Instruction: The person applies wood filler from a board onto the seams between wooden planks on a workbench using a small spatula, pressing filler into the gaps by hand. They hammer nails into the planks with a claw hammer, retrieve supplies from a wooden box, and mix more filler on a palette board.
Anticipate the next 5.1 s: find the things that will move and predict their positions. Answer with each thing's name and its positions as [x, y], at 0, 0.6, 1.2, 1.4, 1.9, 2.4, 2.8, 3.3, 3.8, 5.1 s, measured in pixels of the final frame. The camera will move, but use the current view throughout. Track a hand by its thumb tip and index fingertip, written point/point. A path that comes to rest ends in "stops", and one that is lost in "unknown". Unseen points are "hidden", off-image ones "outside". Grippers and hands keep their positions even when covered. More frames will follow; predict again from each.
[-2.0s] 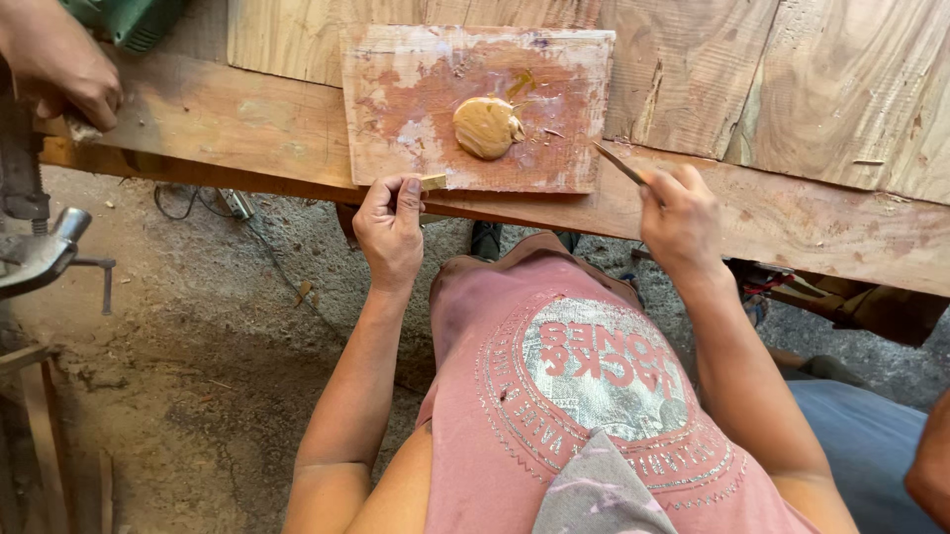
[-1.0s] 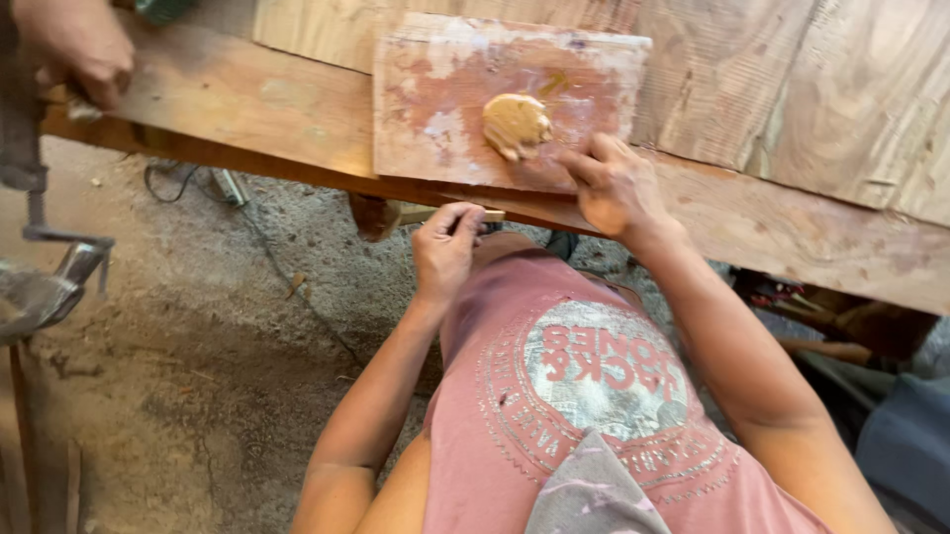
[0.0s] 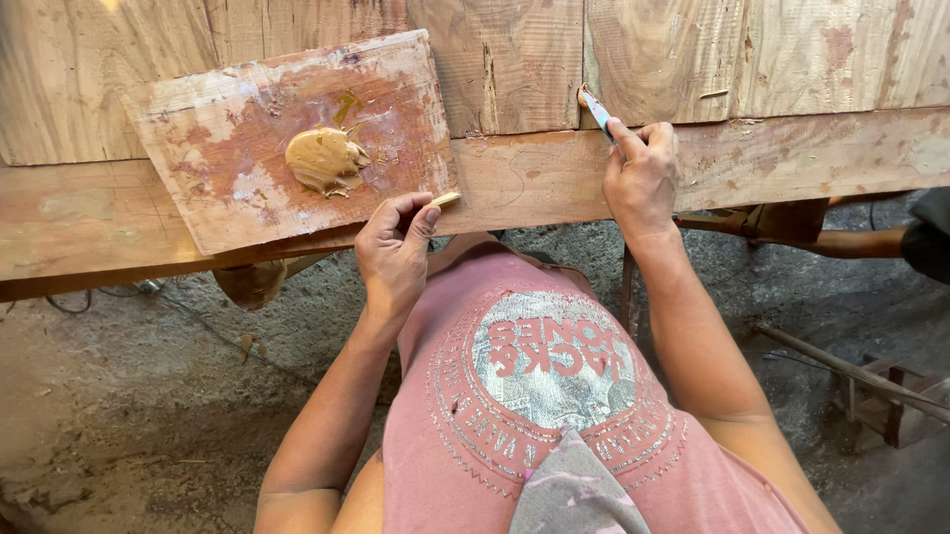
small metal spatula: [600, 116] [614, 122] [611, 96] [612, 126] [605, 141] [598, 145] [558, 152] [387, 155] [406, 176] [599, 147]
small wooden wedge: [442, 200] [438, 195] [442, 193] [447, 200] [444, 198] [445, 196] [418, 199] [337, 257] [327, 238] [487, 227]
left hand: [435, 208]/[429, 197] [423, 198]/[422, 191] [435, 205]/[429, 191] [437, 204]/[434, 196] [431, 205]/[428, 198] [429, 196]/[429, 189] [401, 198]/[404, 195] [316, 254]/[314, 252] [322, 250]/[310, 239] [478, 233]/[471, 220]
right hand: [619, 145]/[614, 122] [644, 135]/[629, 121] [647, 107]/[633, 105] [648, 133]/[625, 126] [635, 157]/[621, 145] [616, 162]/[608, 145] [575, 175]/[566, 157] [439, 163]/[399, 153] [439, 176]/[417, 166] [607, 175]/[607, 147]

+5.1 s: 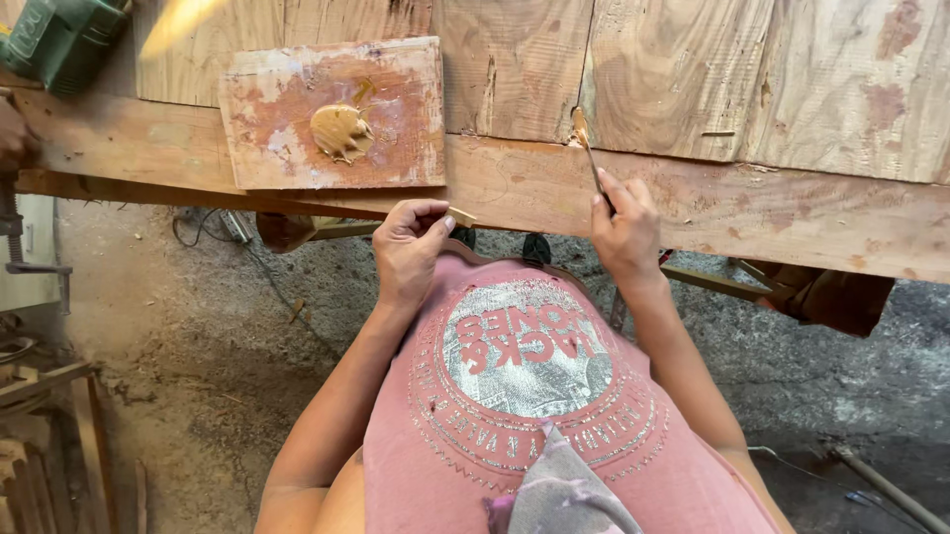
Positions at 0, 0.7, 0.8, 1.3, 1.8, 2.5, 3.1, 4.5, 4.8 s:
small metal spatula: [594, 168] [587, 138] [587, 134] [611, 119] [583, 138] [577, 172] [595, 162] [373, 140] [395, 156]
small wooden wedge: [460, 215] [444, 207] [442, 207] [434, 198] [445, 194] [454, 196] [464, 192] [347, 224] [335, 212]
left hand: [450, 218]/[446, 205] [432, 215]/[427, 201] [430, 212]/[425, 198] [422, 199]/[418, 186] [433, 198]/[429, 185] [443, 199]/[439, 187] [452, 193]/[448, 180] [339, 234]/[327, 226] [332, 224]/[316, 218]
right hand: [598, 197]/[602, 169] [585, 178]/[588, 149] [589, 176]/[592, 148] [631, 148]/[624, 128] [579, 172]/[586, 145] [585, 199]/[588, 173] [612, 195]/[605, 169] [414, 148]/[382, 136] [426, 155]/[400, 146]

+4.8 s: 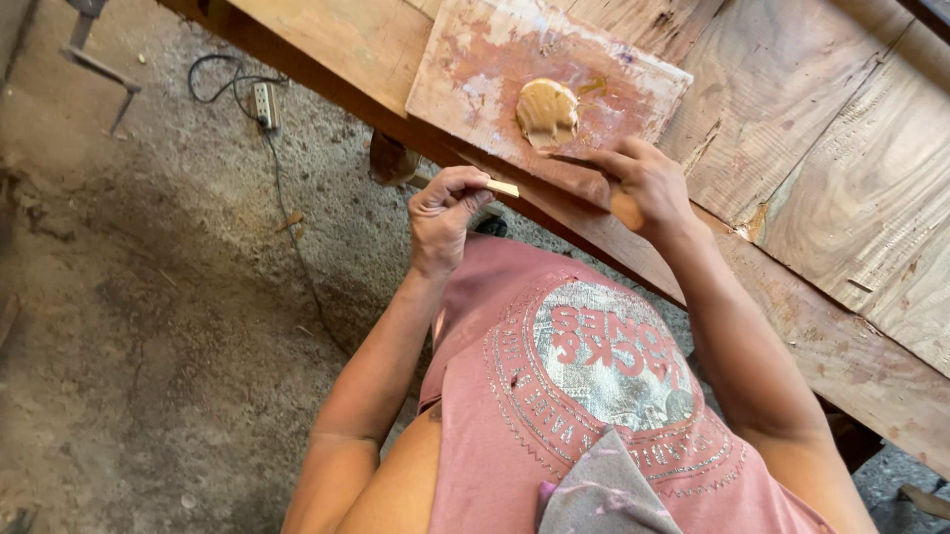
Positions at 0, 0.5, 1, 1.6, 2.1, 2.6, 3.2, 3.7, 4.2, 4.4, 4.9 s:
small metal spatula: [576, 160] [620, 192] [675, 225] [671, 202] [651, 210] [688, 216] [687, 233] [710, 264] [619, 183] [644, 207] [634, 199]
small wooden wedge: [502, 187] [571, 172] [606, 200] [624, 198] [609, 192] [622, 209] [634, 210] [646, 196] [620, 140] [635, 167] [732, 228]
left hand: [488, 196]/[483, 185] [549, 178]/[550, 165] [581, 205]/[584, 168] [602, 203]/[611, 185] [592, 188]/[606, 170] [606, 203]/[620, 192] [622, 204]/[635, 193] [639, 185]/[646, 177] [611, 132]/[620, 123] [631, 160]/[634, 148] [747, 225]/[742, 212]
right hand: [608, 176]/[589, 154] [640, 216]/[637, 194] [647, 232]/[668, 214] [625, 217]/[627, 207] [673, 240]/[672, 217] [709, 234]/[708, 216] [704, 251]/[702, 235] [732, 293]/[734, 277] [637, 198]/[640, 190] [658, 231]/[672, 219] [770, 306]/[780, 301]

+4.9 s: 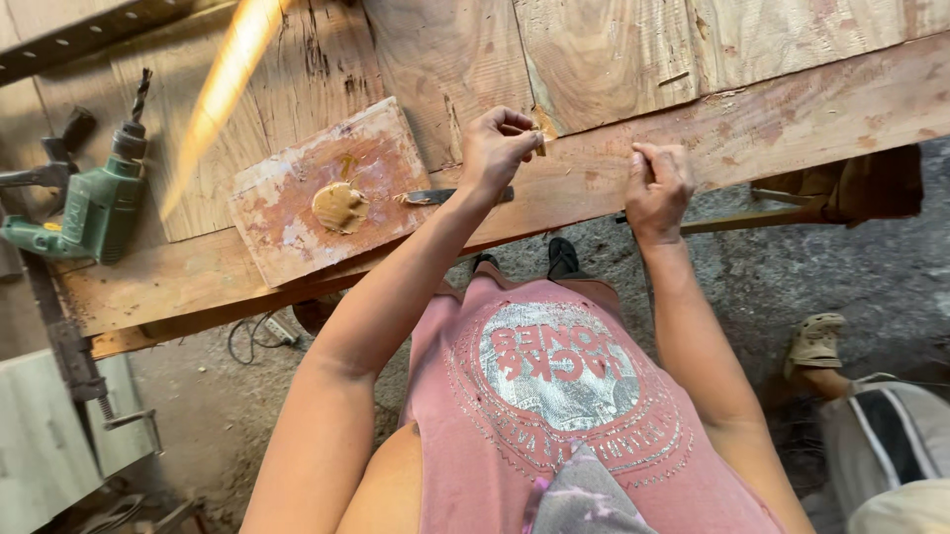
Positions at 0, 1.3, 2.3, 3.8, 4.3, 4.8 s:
small wooden wedge: [539, 141] [538, 115] [539, 119] stops
left hand: [542, 130]/[534, 124] [549, 118]/[526, 121] [539, 108]/[525, 109] [543, 110]/[533, 107] [547, 119]/[518, 108] [368, 234]/[372, 246]
right hand: [640, 156]/[640, 145] [579, 135]/[585, 133] [540, 128]/[555, 129] [660, 127]/[663, 133] [573, 246]/[570, 241] [492, 221]/[488, 199]

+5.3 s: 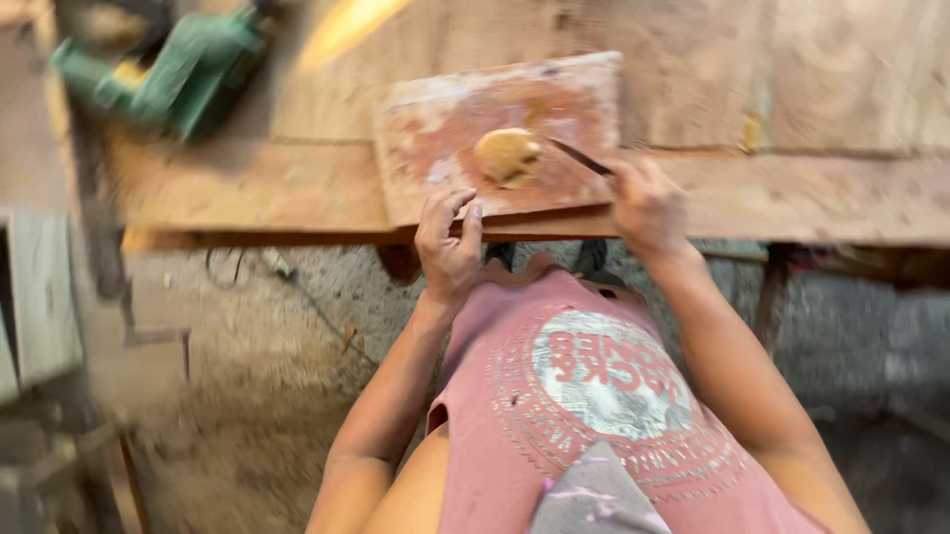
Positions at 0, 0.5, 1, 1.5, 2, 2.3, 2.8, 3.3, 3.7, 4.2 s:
small metal spatula: [585, 159] [608, 156] [608, 156] hidden hidden hidden hidden hidden hidden hidden
left hand: [473, 206]/[470, 193] [661, 248]/[656, 245] [769, 445]/[798, 456] outside [913, 444]/[943, 429] outside outside outside outside outside
right hand: [618, 176]/[612, 167] [707, 297]/[726, 313] [730, 442]/[717, 466] outside outside outside outside outside outside outside

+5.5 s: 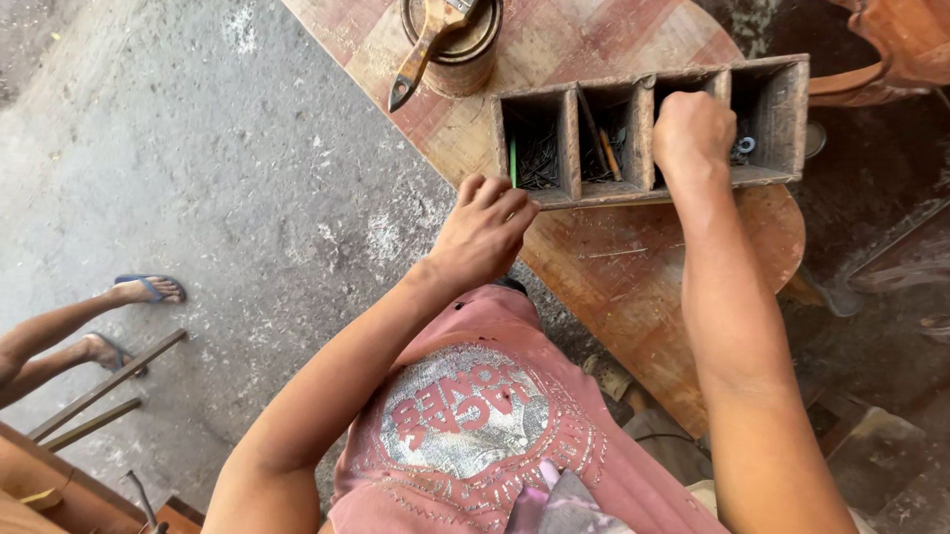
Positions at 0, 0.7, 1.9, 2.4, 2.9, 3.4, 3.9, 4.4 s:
small nails: hidden hidden [606, 132] [682, 154] [664, 153] [660, 142] [602, 116] [661, 154]
left hand: [523, 226]/[534, 203] [551, 144]/[545, 153] [538, 117]/[539, 126] [527, 113]/[533, 115] [558, 134]/[551, 147] [567, 127]/[564, 125] [478, 162]/[481, 159] [565, 121]/[564, 132]
right hand: [674, 111]/[672, 115] [662, 164]/[672, 141] [608, 141]/[611, 147] [680, 154]/[686, 166] [661, 156]/[664, 156] [660, 150]/[661, 143] [604, 119]/[607, 109] [662, 160]/[664, 152]

